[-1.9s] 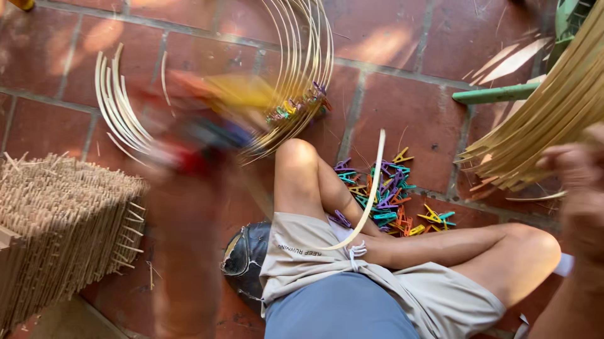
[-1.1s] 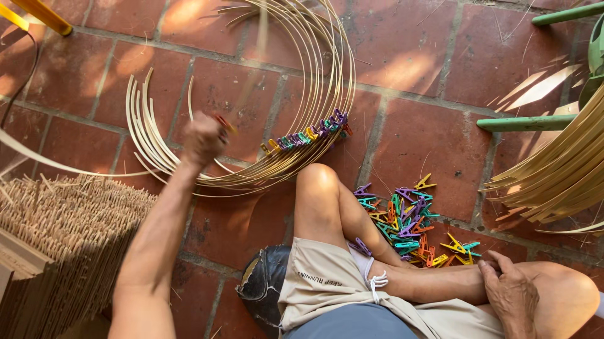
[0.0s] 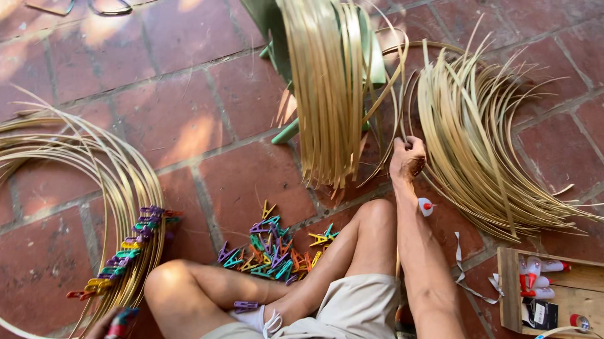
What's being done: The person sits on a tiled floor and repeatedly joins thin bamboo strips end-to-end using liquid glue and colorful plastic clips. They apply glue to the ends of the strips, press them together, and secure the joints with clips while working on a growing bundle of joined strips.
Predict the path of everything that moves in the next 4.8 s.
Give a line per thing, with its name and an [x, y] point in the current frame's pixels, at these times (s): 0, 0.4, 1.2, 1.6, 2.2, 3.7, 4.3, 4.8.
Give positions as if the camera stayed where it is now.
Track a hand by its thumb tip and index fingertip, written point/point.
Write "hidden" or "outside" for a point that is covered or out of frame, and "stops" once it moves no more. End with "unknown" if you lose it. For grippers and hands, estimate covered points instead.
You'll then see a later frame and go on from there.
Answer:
thin curved bamboo strip: [400, 94] [390, 66] [232, 130] [117, 217] [133, 267] [144, 288] [212, 309] [232, 337]
thin curved bamboo strip: [408, 104] [378, 71] [278, 93] [237, 107] [221, 104] [156, 140] [153, 153] [137, 146]
left hand: [103, 290]/[100, 282] [159, 285]/[161, 276] [142, 162]/[183, 148] outside [143, 290]/[126, 257] [200, 282]/[192, 259] [250, 324]/[234, 281] [217, 326]/[215, 286]
right hand: [397, 138]/[406, 137] [372, 86]/[370, 87] [299, 243]/[296, 240] [279, 253]/[274, 256] [262, 199]/[265, 206] [189, 256]/[157, 193] [240, 303]/[209, 250] [337, 209]/[339, 189]

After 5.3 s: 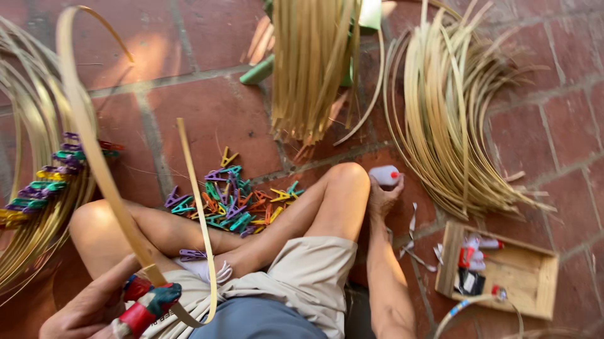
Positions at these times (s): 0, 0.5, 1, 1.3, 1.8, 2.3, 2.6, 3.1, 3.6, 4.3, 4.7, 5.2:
white glue bottle with red nozzle: [384, 175] [370, 153] [260, 199] [265, 200] [267, 199] [378, 132] [382, 174] stops
thin curved bamboo strip: [210, 297] [200, 294] [183, 303] [180, 304] [181, 304] [174, 305] [199, 299] [198, 293] [180, 307] [180, 311] [186, 312] [171, 309]
thin curved bamboo strip: [68, 47] [82, 52] [84, 36] [102, 40] [106, 44] [96, 57] [111, 93] [107, 70] [90, 66] [111, 76] [57, 84] [50, 59]
yellow plastic clip: hidden hidden hidden hidden hidden hidden hidden hidden [241, 207] [194, 251] [175, 254] [175, 243]
left hand: [132, 315]/[136, 258] [201, 258]/[185, 219] [198, 255]/[187, 208] [198, 257]/[188, 210] [201, 257]/[190, 211] [189, 258]/[180, 212] [186, 266]/[174, 228] [192, 264]/[184, 230] [196, 270]/[184, 232] [188, 284]/[182, 247] [174, 292]/[166, 263] [179, 275]/[174, 256]
right hand: [370, 173]/[400, 171] [342, 171]/[369, 138] [264, 216]/[236, 175] [281, 219]/[246, 181] [287, 214]/[242, 178] [364, 143]/[383, 127] [367, 171]/[392, 164] [280, 193]/[280, 191] [262, 207]/[253, 185] [254, 244]/[246, 204] [264, 175]/[268, 170] [237, 127]/[241, 129]

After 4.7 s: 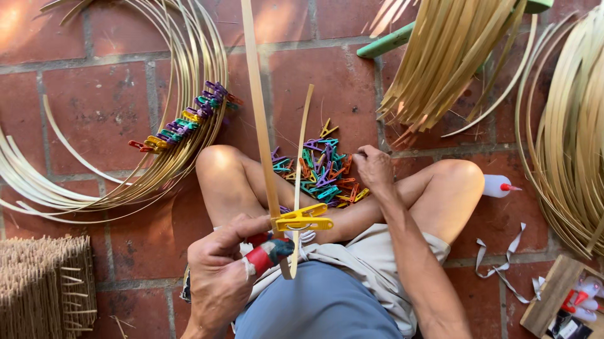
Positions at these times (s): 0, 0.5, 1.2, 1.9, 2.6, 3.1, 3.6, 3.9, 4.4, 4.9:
thin curved bamboo strip: [291, 273] [274, 266] [219, 134] [105, 188] [59, 209] hidden hidden hidden hidden hidden
thin curved bamboo strip: [249, 33] [246, 8] outside [174, 29] [136, 46] [139, 39] stops
yellow plastic clip: [304, 219] [315, 209] [330, 240] [208, 172] [159, 146] [150, 147] stops
teal plastic clip: hidden [349, 110] [188, 239] [145, 171] [131, 151] stops
thin curved bamboo strip: hidden hidden hidden hidden hidden hidden [513, 16] [484, 66] [215, 177] [276, 168]
left hand: [282, 251]/[279, 223] [291, 237]/[288, 218] [278, 246]/[281, 230] unknown
right hand: [356, 157]/[360, 152] [358, 102]/[361, 105] [234, 254]/[175, 185] [389, 163]/[392, 153] [410, 154]/[408, 147] [499, 56]/[497, 56] [495, 38]/[498, 34] [411, 129]/[403, 120] [428, 122]/[422, 125] [475, 67]/[470, 64]

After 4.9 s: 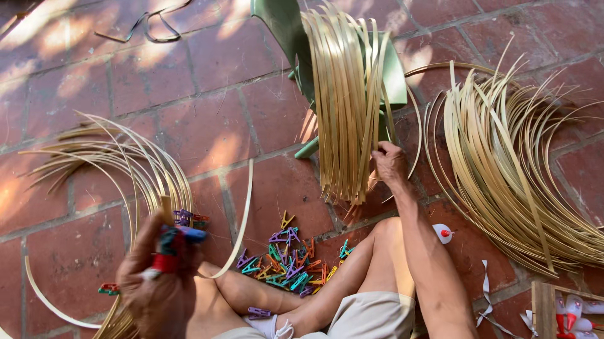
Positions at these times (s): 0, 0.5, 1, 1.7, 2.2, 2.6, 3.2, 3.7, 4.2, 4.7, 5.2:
white glue bottle with red nozzle: [442, 234] [442, 234] [442, 234] [442, 234] [442, 234] [442, 234] [438, 223] [392, 240] [334, 259] [336, 268] [345, 249]
thin curved bamboo strip: [222, 271] [218, 246] [195, 253] [201, 263] [243, 298] outside outside outside outside stops
thin curved bamboo strip: [385, 104] [277, 123] [168, 131] [189, 127] [194, 166] [188, 155] [174, 157] [193, 150] [192, 145] [200, 147] [198, 144]
left hand: [170, 241]/[163, 216] [225, 284]/[223, 259] [206, 282]/[203, 260] [224, 281]/[223, 264] [271, 335]/[257, 290] [264, 301]/[256, 267] [253, 307]/[245, 271] [269, 302]/[263, 264] [276, 302]/[270, 262] [280, 302]/[273, 261] [274, 304]/[269, 265]
right hand: [376, 147]/[372, 146] [282, 191]/[283, 181] [192, 188]/[197, 192] [225, 254]/[218, 222] [264, 313]/[244, 271] [436, 223]/[437, 219] [421, 215]/[441, 209] [385, 255]/[404, 220] [350, 276]/[328, 242] [355, 285]/[325, 253] [363, 261]/[361, 218]

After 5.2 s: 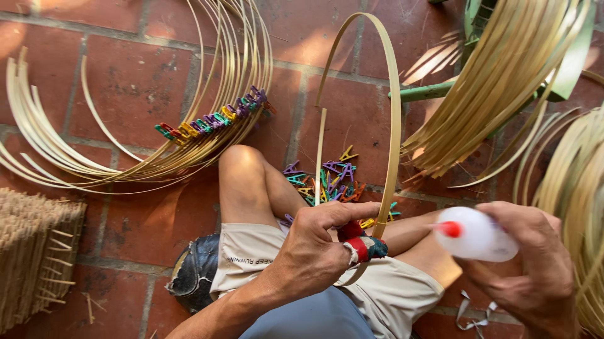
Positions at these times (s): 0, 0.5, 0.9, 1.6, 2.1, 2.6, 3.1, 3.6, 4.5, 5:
white glue bottle with red nozzle: [476, 235] [493, 255] stops
thin curved bamboo strip: [346, 282] [353, 289] [351, 288] [334, 279] [326, 282] [323, 265] [321, 270] [304, 258] [300, 288] [301, 268]
thin curved bamboo strip: [381, 28] [390, 73] [410, 81] [377, 42] [375, 38] [380, 33] [377, 15] [379, 43] [358, 39] outside
orange plastic clip: hidden hidden hidden [384, 213] [370, 251] [368, 248] [362, 247] [371, 266] [354, 257] [336, 224]
yellow plastic clip: [348, 154] [348, 154] [348, 154] [348, 154] [348, 154] [348, 154] [364, 154] [422, 155] [305, 240] [273, 212]
left hand: [375, 248]/[378, 207] [345, 258]/[349, 224] [341, 264]/[345, 232] [348, 258]/[354, 227] [341, 262]/[360, 232] [340, 253]/[357, 226] [329, 265]/[340, 233] [344, 277]/[335, 239] [324, 262]/[327, 238] [294, 237]/[301, 219]
right hand: [468, 251]/[503, 212] [484, 247]/[510, 250] [419, 225]/[421, 222] [399, 227]/[390, 202] [390, 266]/[369, 236] [394, 266]/[375, 231] [345, 145]/[347, 151] [421, 165]/[427, 103] [362, 175]/[351, 133] [351, 150]/[356, 93]

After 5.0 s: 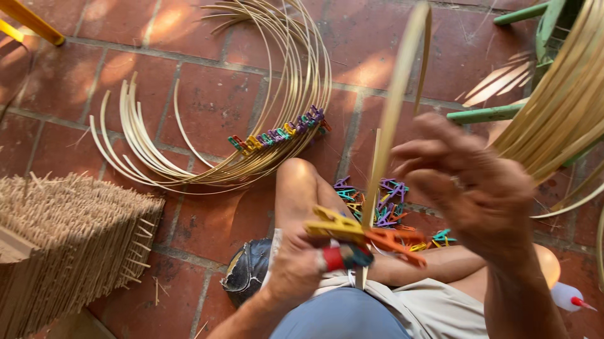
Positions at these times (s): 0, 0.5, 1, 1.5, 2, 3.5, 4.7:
thin curved bamboo strip: [361, 282] [141, 72] [156, 167] [186, 136] stops
thin curved bamboo strip: [420, 19] [294, 48] [247, 59] stops
orange plastic clip: [396, 245] [313, 196] [267, 170] [238, 153] stops
yellow plastic clip: [335, 226] [282, 186] [252, 163] [233, 149] stops
thin curved bamboo strip: hidden hidden hidden hidden outside hidden [349, 189]
thin curved bamboo strip: hidden hidden hidden hidden outside [444, 80] [473, 47]
left hand: [351, 252]/[359, 236] outside [228, 159]/[221, 150] [223, 161]/[221, 151] [271, 174]/[272, 163] unknown
right hand: [418, 175]/[427, 122] [445, 212]/[447, 202] [460, 233]/[465, 222] [570, 169]/[579, 168] outside [408, 206]/[413, 207] [436, 155]/[431, 149]

